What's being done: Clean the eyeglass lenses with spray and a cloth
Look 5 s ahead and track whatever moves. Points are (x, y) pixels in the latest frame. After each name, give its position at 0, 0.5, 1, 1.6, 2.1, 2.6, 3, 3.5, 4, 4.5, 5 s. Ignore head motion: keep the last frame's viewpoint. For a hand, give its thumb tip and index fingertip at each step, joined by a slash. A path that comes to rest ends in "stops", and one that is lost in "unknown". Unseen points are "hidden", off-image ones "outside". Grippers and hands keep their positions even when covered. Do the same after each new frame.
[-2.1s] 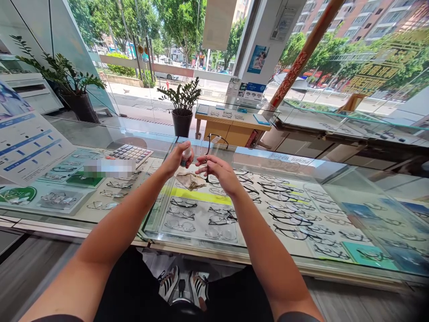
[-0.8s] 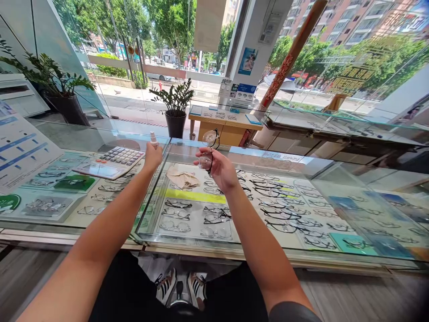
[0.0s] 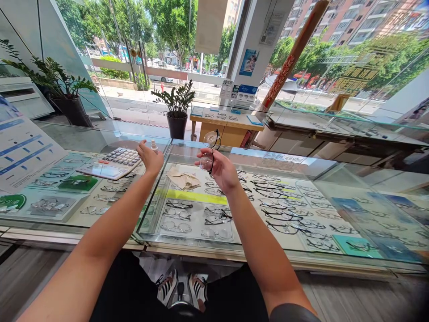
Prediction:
beige cleaning cloth: (184, 178) (184, 178) (191, 166) (198, 162) (201, 165) (206, 168) (208, 167) (210, 170) (214, 168) (206, 167) (206, 170)
left hand: (158, 153)/(147, 141) (176, 176)/(170, 171) (190, 161)/(188, 159) (198, 152)/(195, 153) (201, 156)/(194, 160) (207, 168)/(204, 172) (211, 167)/(205, 169) (206, 157)/(203, 163) (208, 167)/(205, 172) (212, 172)/(204, 170) (204, 156)/(205, 164)
right hand: (213, 151)/(202, 151) (214, 150)/(203, 150) (213, 149)/(203, 151) (208, 152)/(202, 151) (206, 153)/(201, 153) (205, 155)/(198, 153) (207, 154)/(197, 153) (203, 156)/(197, 156) (209, 152)/(201, 155) stops

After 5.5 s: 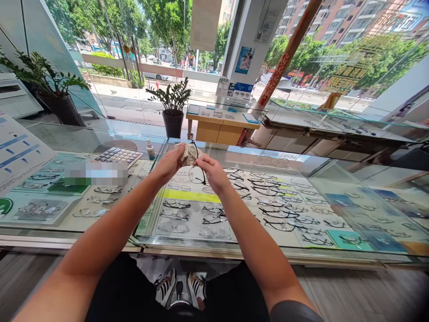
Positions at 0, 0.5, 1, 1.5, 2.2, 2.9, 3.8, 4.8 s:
black half-rim eyeglasses: (197, 163) (198, 163) (194, 165) (197, 163) (193, 166) (192, 167) (206, 152) (199, 161)
beige cleaning cloth: (190, 155) (190, 153) (188, 153) (188, 154) (187, 157) (188, 156) (201, 169) (190, 152)
left hand: (188, 142)/(193, 152) (195, 158)/(197, 158) (197, 152)/(193, 155) (190, 152)/(191, 160) (190, 144)/(189, 160) (190, 145)/(189, 156) (202, 160)/(201, 172) (182, 139)/(193, 145)
right hand: (195, 160)/(195, 165) (195, 160)/(196, 164) (192, 163)/(190, 167) (194, 161)/(195, 167) (189, 163)/(190, 169) (190, 163)/(191, 170) (205, 152)/(204, 159) (198, 158)/(199, 162)

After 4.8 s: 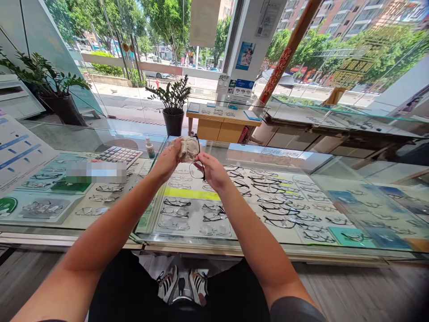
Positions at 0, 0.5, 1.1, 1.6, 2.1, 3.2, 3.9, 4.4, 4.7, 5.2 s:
black half-rim eyeglasses: (198, 158) (195, 161) (200, 154) (204, 153) (203, 159) (212, 99) (216, 86) (215, 90) (215, 91) (219, 93)
beige cleaning cloth: (189, 149) (189, 150) (180, 143) (168, 149) (179, 154) (153, 104) (161, 100) (163, 100) (164, 100) (169, 106)
left hand: (181, 136)/(192, 143) (194, 157)/(194, 150) (179, 138)/(177, 137) (186, 143)/(177, 150) (200, 165)/(193, 141) (194, 111)/(158, 81) (205, 103)/(170, 84) (205, 106)/(171, 87) (206, 106)/(172, 87) (209, 106)/(179, 84)
right hand: (197, 155)/(198, 159) (193, 159)/(193, 163) (198, 152)/(199, 158) (203, 152)/(204, 159) (202, 157)/(204, 166) (214, 125)/(235, 88) (236, 104)/(255, 73) (234, 104)/(249, 82) (234, 105)/(249, 84) (238, 108)/(252, 89)

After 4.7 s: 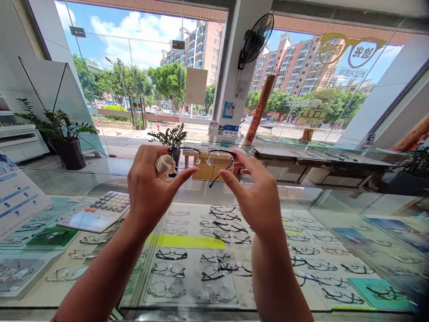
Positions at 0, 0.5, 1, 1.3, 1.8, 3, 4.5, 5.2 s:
beige cleaning cloth: (165, 165) (169, 170) (172, 172) (171, 172) (169, 172) (161, 169) (156, 167) (165, 166)
left hand: (198, 168)/(171, 155) (200, 170)/(177, 154) (204, 172)/(181, 158) (201, 171)/(181, 158) (201, 171)/(180, 154) (194, 169)/(173, 155) (185, 168)/(172, 154) (192, 165)/(175, 143)
right hand: (219, 169)/(230, 150) (223, 169)/(233, 151) (226, 171)/(234, 152) (227, 171)/(233, 152) (224, 172)/(232, 151) (219, 171)/(230, 149) (219, 172)/(228, 146) (226, 171)/(236, 143)

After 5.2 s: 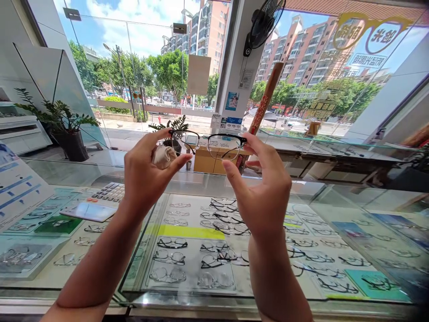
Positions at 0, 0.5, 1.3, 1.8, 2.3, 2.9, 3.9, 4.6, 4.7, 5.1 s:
black half-rim eyeglasses: (204, 142) (202, 142) (200, 146) (202, 147) (203, 147) (203, 146) (203, 152) (207, 165) (208, 166) (219, 153)
beige cleaning cloth: (164, 157) (163, 160) (165, 162) (169, 162) (170, 163) (171, 163) (168, 162) (175, 170) (176, 170) (170, 162)
left hand: (192, 155)/(174, 132) (192, 154)/(163, 127) (192, 156)/(156, 124) (194, 159)/(164, 129) unknown
right hand: (228, 161)/(239, 131) (228, 161)/(241, 125) (243, 150)/(234, 138) (245, 148)/(235, 142) (244, 147)/(234, 144) (245, 146)/(237, 145) (234, 153)/(226, 152) (213, 163)/(210, 171) (213, 163)/(211, 171) (224, 153)/(220, 160)

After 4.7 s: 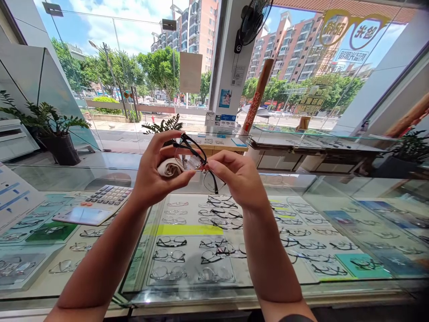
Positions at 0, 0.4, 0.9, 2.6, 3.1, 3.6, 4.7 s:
black half-rim eyeglasses: (202, 163) (212, 150) (195, 147) hidden hidden hidden (204, 152)
beige cleaning cloth: (170, 169) (164, 161) (175, 170) hidden hidden (210, 186) (180, 167)
left hand: (199, 174)/(184, 137) (190, 155)/(179, 143) (204, 160)/(196, 164) unknown
right hand: (207, 160)/(205, 168) (217, 150)/(214, 157) (199, 162)/(192, 163) (224, 178)/(224, 184) (222, 182)/(231, 187) (217, 177)/(226, 183) (200, 164)/(204, 168)

